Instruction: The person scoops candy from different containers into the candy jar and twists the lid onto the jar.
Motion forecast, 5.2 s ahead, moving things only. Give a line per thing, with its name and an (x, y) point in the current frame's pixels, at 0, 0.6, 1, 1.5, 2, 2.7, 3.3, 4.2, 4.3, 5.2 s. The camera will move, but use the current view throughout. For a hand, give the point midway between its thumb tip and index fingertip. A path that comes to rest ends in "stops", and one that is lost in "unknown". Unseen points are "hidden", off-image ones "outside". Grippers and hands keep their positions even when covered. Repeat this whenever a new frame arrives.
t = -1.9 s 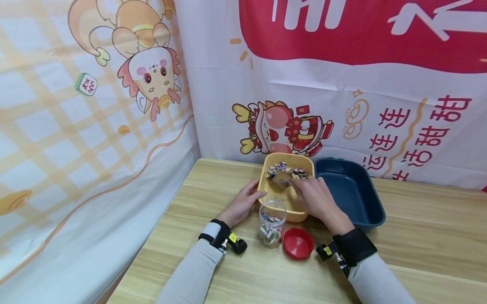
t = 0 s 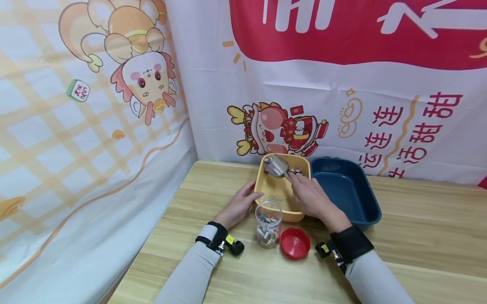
metal scoop: (277, 166) (280, 161) (283, 137) (294, 128) (295, 197) (301, 200) (297, 181) (287, 175) (287, 174) (277, 172)
swirl lollipop candy: hidden (269, 153) (273, 134) (286, 163) (303, 202) hidden hidden hidden hidden hidden
right hand: (285, 181) (287, 175) (292, 158) (314, 148) (321, 190) (323, 195) (306, 184) (293, 185) (292, 185) (285, 179)

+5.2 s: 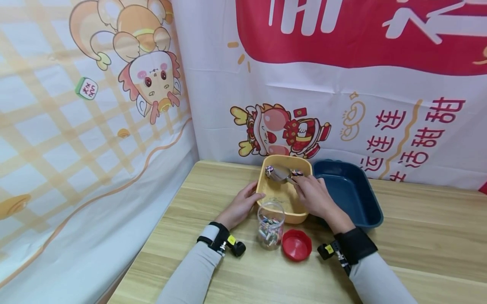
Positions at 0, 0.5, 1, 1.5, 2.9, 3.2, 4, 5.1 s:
metal scoop: (280, 174) (280, 157) (286, 136) (292, 168) (301, 183) (291, 179) (280, 178) (279, 172)
swirl lollipop candy: hidden (269, 150) (290, 146) (301, 173) hidden hidden hidden hidden
right hand: (288, 182) (290, 170) (304, 154) (321, 169) (315, 182) (300, 184) (289, 187) (289, 183)

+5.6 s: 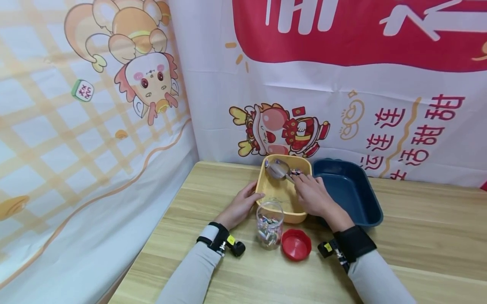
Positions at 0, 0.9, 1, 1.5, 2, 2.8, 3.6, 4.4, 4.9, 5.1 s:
metal scoop: (279, 169) (279, 172) (280, 171) (277, 150) (286, 129) (299, 198) (315, 188) (301, 179) (295, 177) (294, 177)
swirl lollipop candy: hidden (270, 168) (271, 167) (266, 143) (279, 161) (309, 202) hidden hidden hidden hidden
right hand: (288, 181) (289, 183) (290, 182) (288, 168) (306, 151) (328, 190) (343, 185) (311, 179) (302, 184) (302, 186)

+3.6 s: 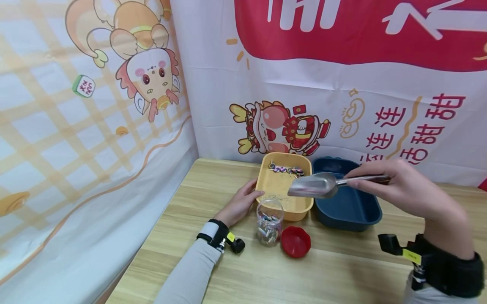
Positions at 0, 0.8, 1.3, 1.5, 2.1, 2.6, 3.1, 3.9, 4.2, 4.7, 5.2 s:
metal scoop: (316, 186) (301, 177) (295, 175) (294, 175) (293, 180) (292, 176) (290, 173) (276, 154) (279, 141) (290, 125) (293, 143)
swirl lollipop candy: hidden hidden hidden hidden hidden hidden hidden (265, 148) (271, 139) (297, 137) (303, 152)
right hand: (343, 183) (311, 177) (302, 182) (302, 184) (300, 187) (298, 187) (297, 184) (287, 170) (291, 160) (306, 155) (321, 159)

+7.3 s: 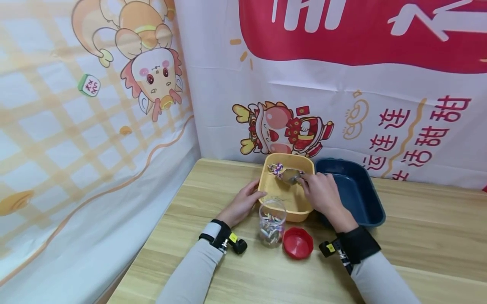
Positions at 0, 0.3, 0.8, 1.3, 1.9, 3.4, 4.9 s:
metal scoop: (290, 177) (286, 175) (282, 176) (282, 177) (283, 174) (286, 143) (305, 202)
bunch of swirl lollipop candies: hidden hidden hidden hidden (274, 171) (277, 139) (290, 210)
right hand: (297, 183) (294, 183) (290, 183) (291, 184) (291, 184) (303, 158) (329, 191)

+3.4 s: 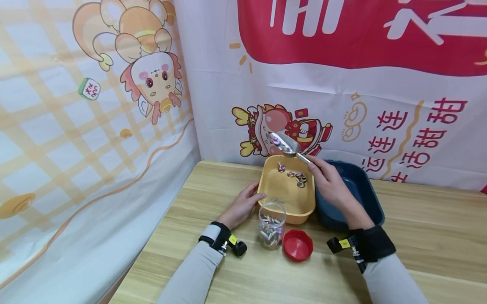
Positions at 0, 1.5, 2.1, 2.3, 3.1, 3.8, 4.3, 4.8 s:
metal scoop: (285, 144) (304, 203) (315, 194) (318, 193) (301, 189) (297, 180) (296, 177) (282, 182)
bunch of swirl lollipop candies: (276, 141) (289, 210) hidden hidden hidden hidden hidden hidden
right hand: (302, 159) (327, 192) (337, 187) (330, 188) (307, 192) (302, 182) (301, 181) (291, 186)

